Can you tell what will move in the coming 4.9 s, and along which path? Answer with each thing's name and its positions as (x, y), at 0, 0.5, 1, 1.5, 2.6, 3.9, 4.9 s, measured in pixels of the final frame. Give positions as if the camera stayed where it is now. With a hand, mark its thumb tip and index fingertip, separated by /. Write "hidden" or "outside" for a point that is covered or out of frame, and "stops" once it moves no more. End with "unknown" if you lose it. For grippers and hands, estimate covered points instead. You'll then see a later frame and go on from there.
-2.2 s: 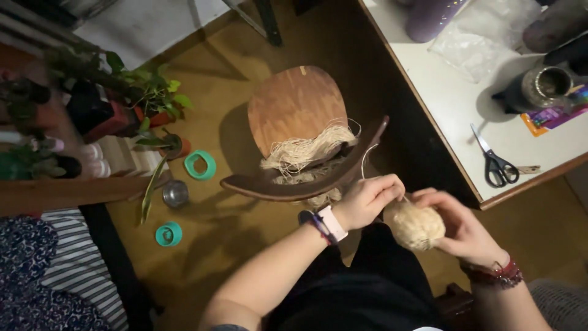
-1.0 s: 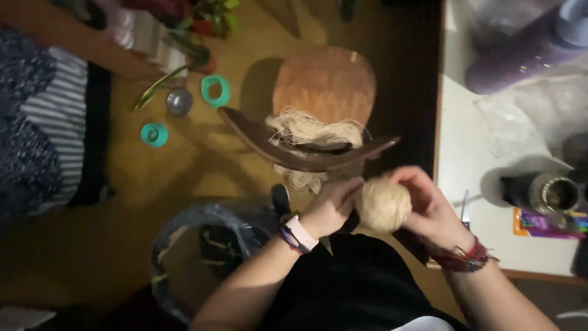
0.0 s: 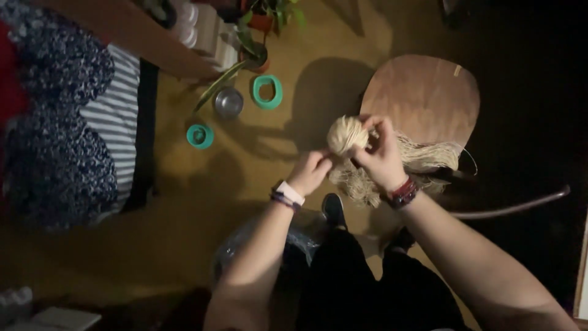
ball of cream yarn: (348, 136) (423, 154) (485, 195) outside (578, 256) (414, 224) (357, 202)
left hand: (334, 159)/(335, 164) (411, 144)/(411, 147) (530, 156)/(523, 169) outside (579, 306)/(584, 314) (394, 231)/(391, 239) (353, 178)/(354, 184)
right hand: (352, 145)/(369, 127) (416, 161)/(427, 136) (484, 217)/(499, 176) outside (571, 271)/outside (420, 236)/(424, 205) (360, 217)/(356, 180)

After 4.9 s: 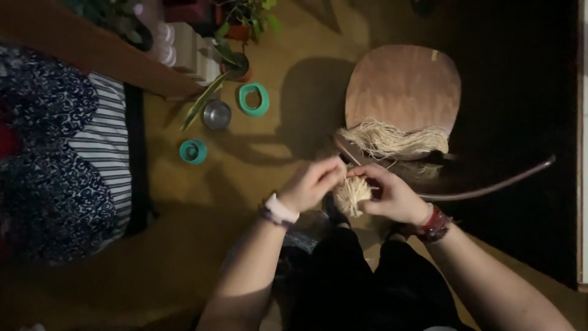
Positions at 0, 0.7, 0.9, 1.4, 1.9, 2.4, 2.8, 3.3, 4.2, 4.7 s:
ball of cream yarn: (352, 195) (387, 90) (410, 121) (518, 155) (544, 217) (568, 249) (558, 249) (477, 252) (359, 203) (403, 206)
left hand: (343, 173)/(346, 178) (352, 114)/(356, 115) (399, 147)/(396, 153) (524, 144)/(512, 152) (577, 167)/(564, 176) (561, 211)/(557, 219) (539, 198)/(543, 207) (456, 217)/(469, 217) (348, 202)/(348, 190) (394, 233)/(389, 240)
right hand: (357, 209)/(349, 174) (391, 99)/(404, 76) (399, 131)/(421, 102) (504, 170)/(529, 140) (547, 234)/(557, 196) (580, 271)/(572, 224) (572, 277)/(568, 211) (490, 272)/(471, 219) (369, 213)/(363, 180) (397, 218)/(419, 193)

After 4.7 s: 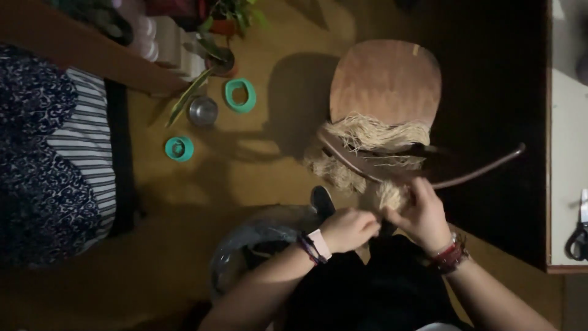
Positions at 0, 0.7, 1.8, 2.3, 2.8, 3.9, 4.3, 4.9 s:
ball of cream yarn: (387, 198) (403, 233) (358, 220) (380, 182) (448, 134) (515, 169) (579, 178) outside
left hand: (379, 224)/(373, 232) (378, 204)/(380, 204) (296, 181)/(291, 169) (292, 125)/(284, 98) (401, 105)/(414, 81) (542, 119)/(539, 133) outside outside
right hand: (381, 210)/(401, 185) (414, 239)/(395, 210) (365, 229)/(353, 202) (389, 192)/(380, 161) (460, 140)/(455, 108) (519, 194)/(519, 147) (585, 205)/outside (585, 161)/outside

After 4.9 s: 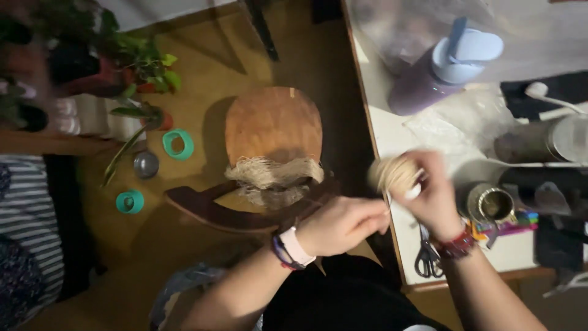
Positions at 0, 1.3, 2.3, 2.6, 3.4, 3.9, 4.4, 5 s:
ball of cream yarn: (395, 177) (330, 162) (359, 160) (368, 168) (405, 184) (408, 210) (390, 243) (270, 293)
left hand: (383, 221)/(385, 229) (284, 180)/(295, 181) (288, 151)/(296, 156) (285, 150)/(294, 160) (262, 151)/(264, 159) (392, 266)/(387, 270) (380, 274)/(388, 278) (253, 276)/(256, 281)
right hand: (388, 191)/(409, 157) (338, 163)/(328, 139) (355, 167)/(373, 149) (362, 176)/(383, 158) (399, 191)/(426, 177) (405, 223)/(422, 195) (385, 260)/(398, 224) (275, 310)/(264, 275)

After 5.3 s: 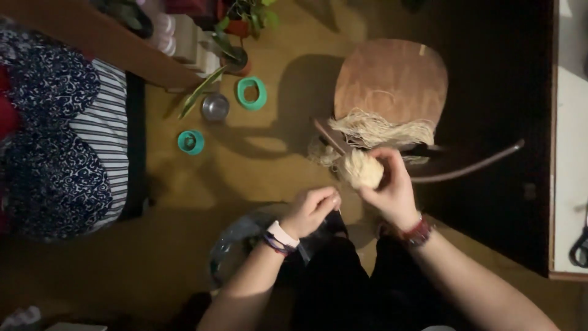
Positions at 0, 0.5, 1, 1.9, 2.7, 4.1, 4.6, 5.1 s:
ball of cream yarn: (361, 171) (358, 101) (385, 105) (492, 123) outside (458, 260) (405, 230) (350, 215)
left hand: (337, 196)/(338, 208) (334, 136)/(338, 143) (322, 121)/(315, 124) (466, 156)/(457, 162) (574, 187)/(559, 202) (466, 266)/(474, 269) (401, 260)/(390, 274) (336, 190)/(343, 193)
right hand: (358, 187)/(373, 153) (354, 111)/(378, 87) (390, 110)/(396, 82) (485, 137)/(519, 108) outside (446, 277)/(460, 235) (404, 251)/(414, 209) (353, 232)/(344, 194)

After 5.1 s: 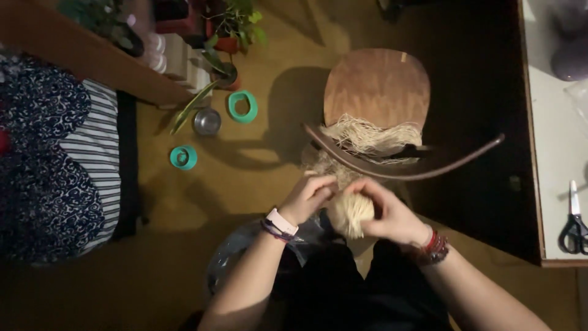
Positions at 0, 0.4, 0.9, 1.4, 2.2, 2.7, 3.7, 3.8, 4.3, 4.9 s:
ball of cream yarn: (350, 213) (304, 138) (313, 112) (370, 115) (477, 95) (531, 146) (538, 207) (540, 236) (501, 247) (391, 187)
left hand: (335, 190)/(341, 192) (306, 165)/(302, 171) (300, 109)/(298, 115) (360, 103)/(368, 103) (459, 139)/(471, 139) (517, 166)/(517, 169) (558, 240)/(553, 241) (543, 204)/(537, 209) (476, 216)/(474, 221) (389, 235)/(391, 238)
right hand: (355, 230)/(343, 193) (295, 145)/(297, 120) (301, 117)/(315, 101) (371, 110)/(368, 106) (474, 110)/(492, 77) (520, 160)/(549, 128) (535, 224)/(545, 189) (540, 254)/(526, 214) (512, 269)/(490, 227) (388, 206)/(403, 165)

